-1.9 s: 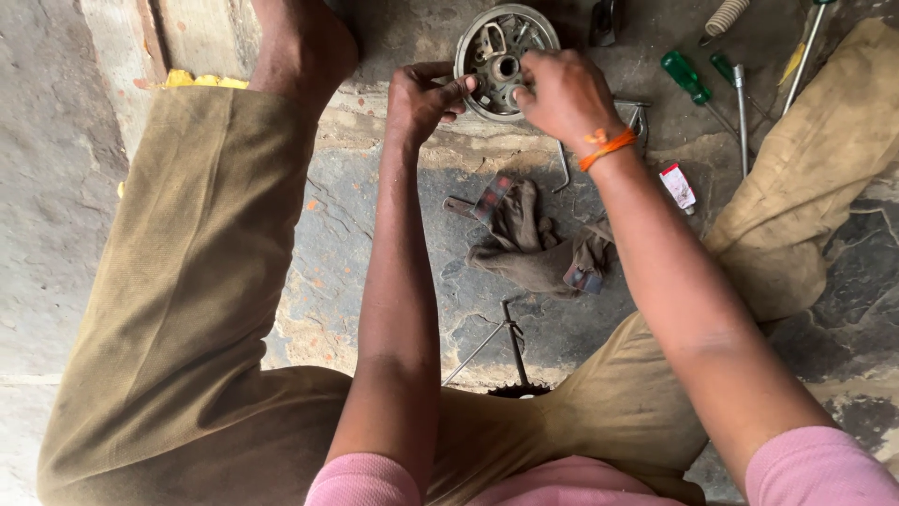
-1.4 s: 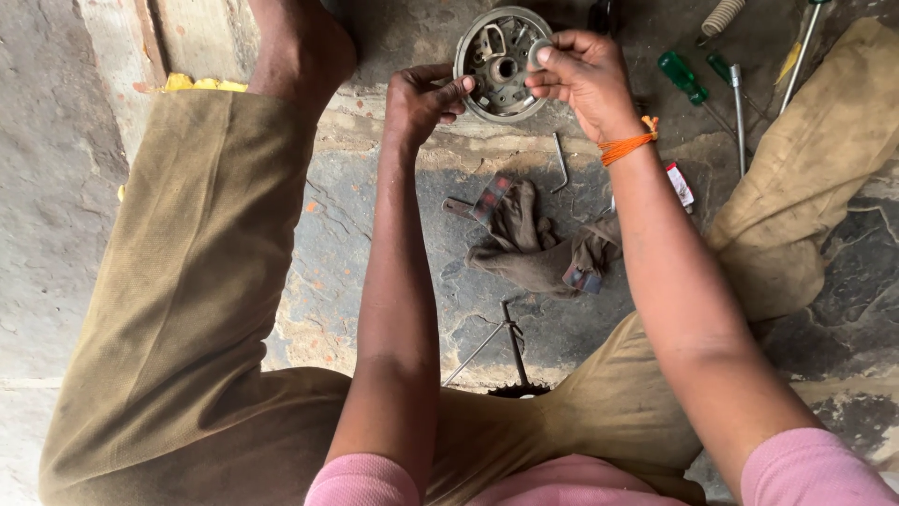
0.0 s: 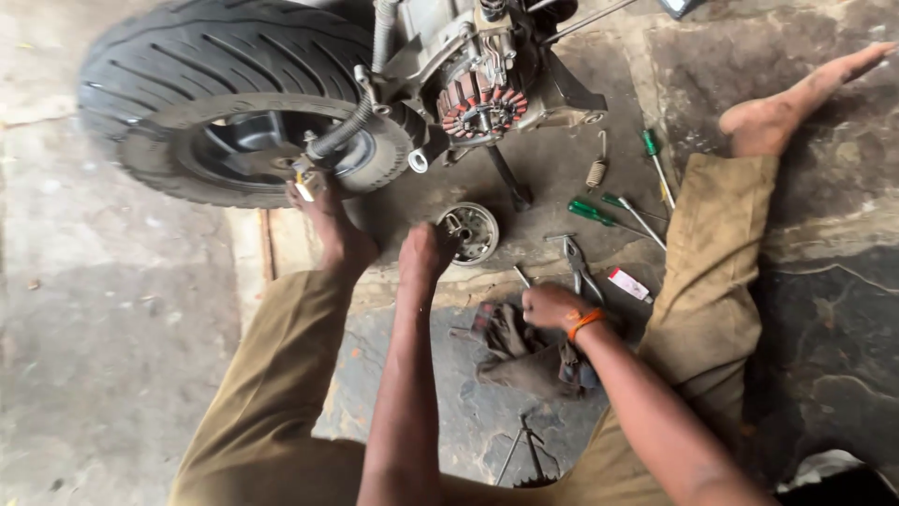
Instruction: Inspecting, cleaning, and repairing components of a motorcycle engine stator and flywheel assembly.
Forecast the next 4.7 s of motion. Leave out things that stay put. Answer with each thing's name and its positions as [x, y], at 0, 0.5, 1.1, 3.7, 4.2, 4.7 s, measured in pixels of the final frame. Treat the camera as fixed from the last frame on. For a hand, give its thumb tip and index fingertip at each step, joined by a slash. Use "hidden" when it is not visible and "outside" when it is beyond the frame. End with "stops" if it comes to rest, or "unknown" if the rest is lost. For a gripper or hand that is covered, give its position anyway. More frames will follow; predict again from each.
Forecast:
left hand: [463, 238]/[443, 239] [428, 119]/[423, 103] [474, 78]/[461, 21] [394, 182]/[382, 175] unknown
right hand: [528, 316]/[530, 312] [503, 122]/[514, 106] [494, 87]/[504, 80] [501, 259]/[507, 251] [473, 195]/[464, 192] [481, 197]/[480, 193]

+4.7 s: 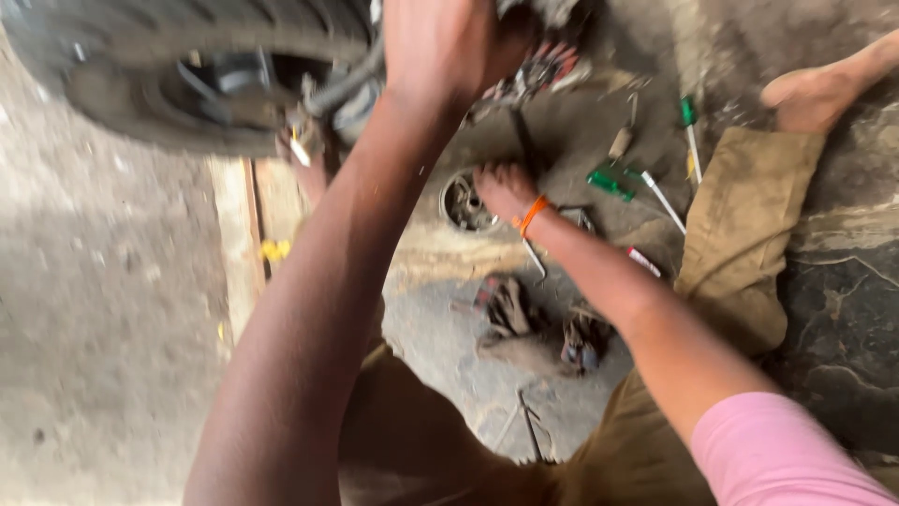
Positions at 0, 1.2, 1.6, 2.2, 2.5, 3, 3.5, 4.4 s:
small metal bolt: hidden hidden hidden [510, 206] [509, 222] [514, 223] [590, 53] hidden
right hand: [490, 183]/[488, 178] [523, 184]/[521, 191] [499, 188]/[502, 170] [514, 204]/[509, 208] [519, 220]/[511, 222] [525, 220]/[517, 224] [597, 71]/[598, 63] outside

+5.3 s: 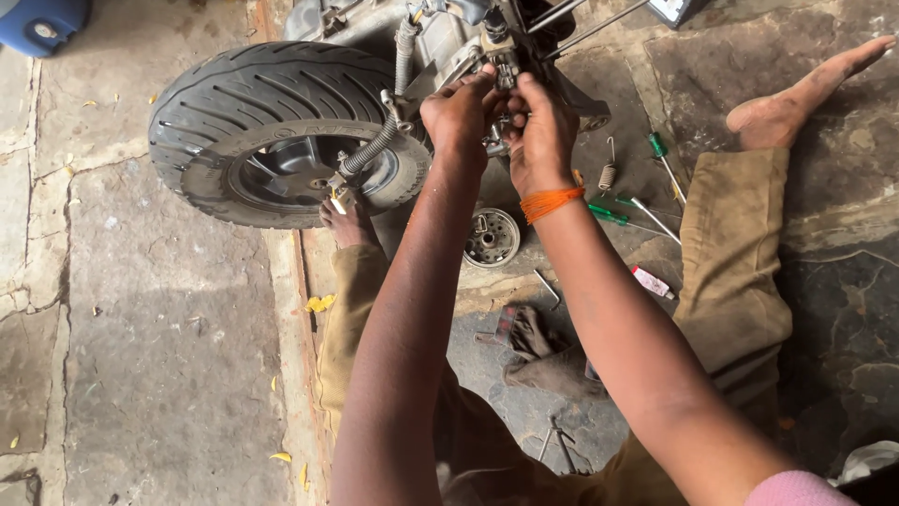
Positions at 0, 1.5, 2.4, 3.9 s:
left hand: [486, 67]/[483, 78] [484, 69]/[488, 80] [485, 70]/[487, 80] [508, 144]/[513, 137]
right hand: [528, 75]/[521, 90] [534, 76]/[522, 94] [531, 78]/[520, 94] [563, 108]/[523, 127]

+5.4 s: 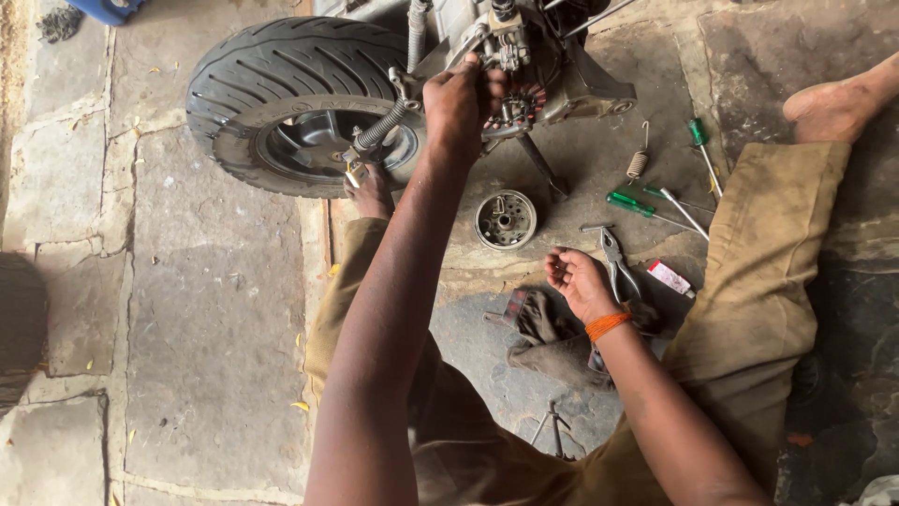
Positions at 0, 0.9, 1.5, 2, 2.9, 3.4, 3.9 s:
T-handle socket wrench: [687, 216] [687, 216] [687, 216] [687, 216] [687, 216] [665, 207] [547, 284]
left hand: [471, 57]/[484, 66] [472, 117]/[475, 119] [408, 171]/[413, 172] [392, 187]/[397, 188] [490, 74]/[496, 80] [488, 65]/[502, 79] [544, 144]/[549, 147]
right hand: [565, 254]/[555, 252] [567, 249]/[558, 246] [566, 247]/[557, 244] [568, 253]/[560, 249] [675, 236]/[722, 221] [661, 224]/[667, 221] [545, 232]/[522, 240]

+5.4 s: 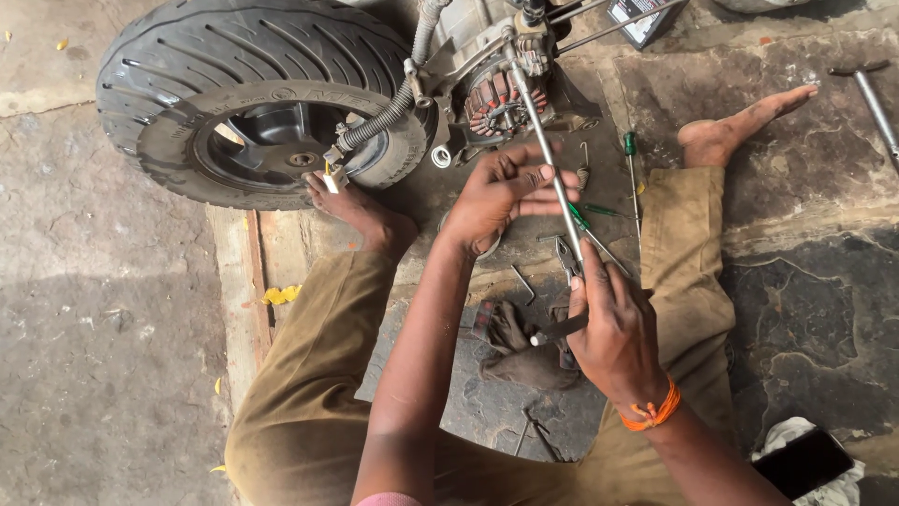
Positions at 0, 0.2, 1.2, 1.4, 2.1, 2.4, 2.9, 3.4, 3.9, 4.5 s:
T-handle socket wrench: [560, 194] [562, 182] [538, 187] [533, 185] [543, 182] [543, 178] [548, 177] [543, 178] stops
left hand: [548, 174]/[562, 149] [562, 201]/[591, 180] [552, 189]/[552, 197] [547, 191]/[552, 187] [552, 194]/[558, 187] [554, 189]/[561, 175] [553, 192]/[565, 178] [557, 194]/[563, 188] [554, 189]/[563, 177] [532, 156]/[537, 133]
right hand: [576, 284]/[588, 237] [615, 268]/[573, 253] [551, 420]/[529, 409] [542, 412]/[527, 406] [538, 403]/[527, 398] [539, 403]/[528, 398] [538, 400]/[526, 396] [537, 401]/[525, 398] [555, 359]/[559, 338] [611, 235]/[566, 215]

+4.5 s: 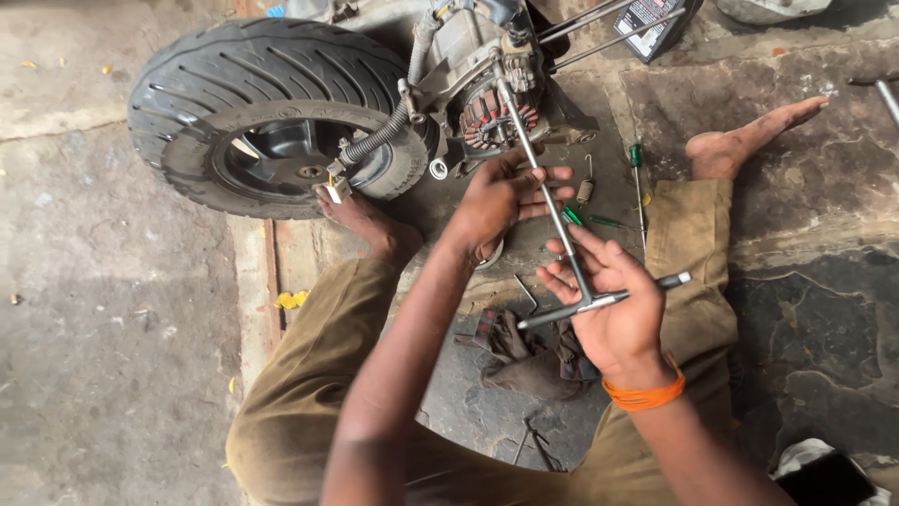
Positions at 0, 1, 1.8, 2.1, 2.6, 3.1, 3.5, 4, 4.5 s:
T-handle socket wrench: [545, 191] [527, 198] [525, 199] [517, 203] [525, 211] [561, 215] [562, 207] [552, 206] [546, 194]
left hand: [539, 170]/[546, 147] [523, 164]/[521, 171] [519, 156]/[517, 164] [513, 153]/[511, 157] [524, 166]/[521, 168] [552, 177]/[553, 176] [559, 172]/[563, 178] [568, 190]/[557, 193] [566, 171]/[546, 188]
right hand: [613, 247]/[570, 227] [527, 326]/[581, 256] [529, 284]/[535, 241] [512, 280]/[517, 239] [525, 296]/[531, 256] [570, 293]/[581, 253] [576, 281]/[571, 249] [561, 382]/[568, 380] [629, 151]/[626, 185]

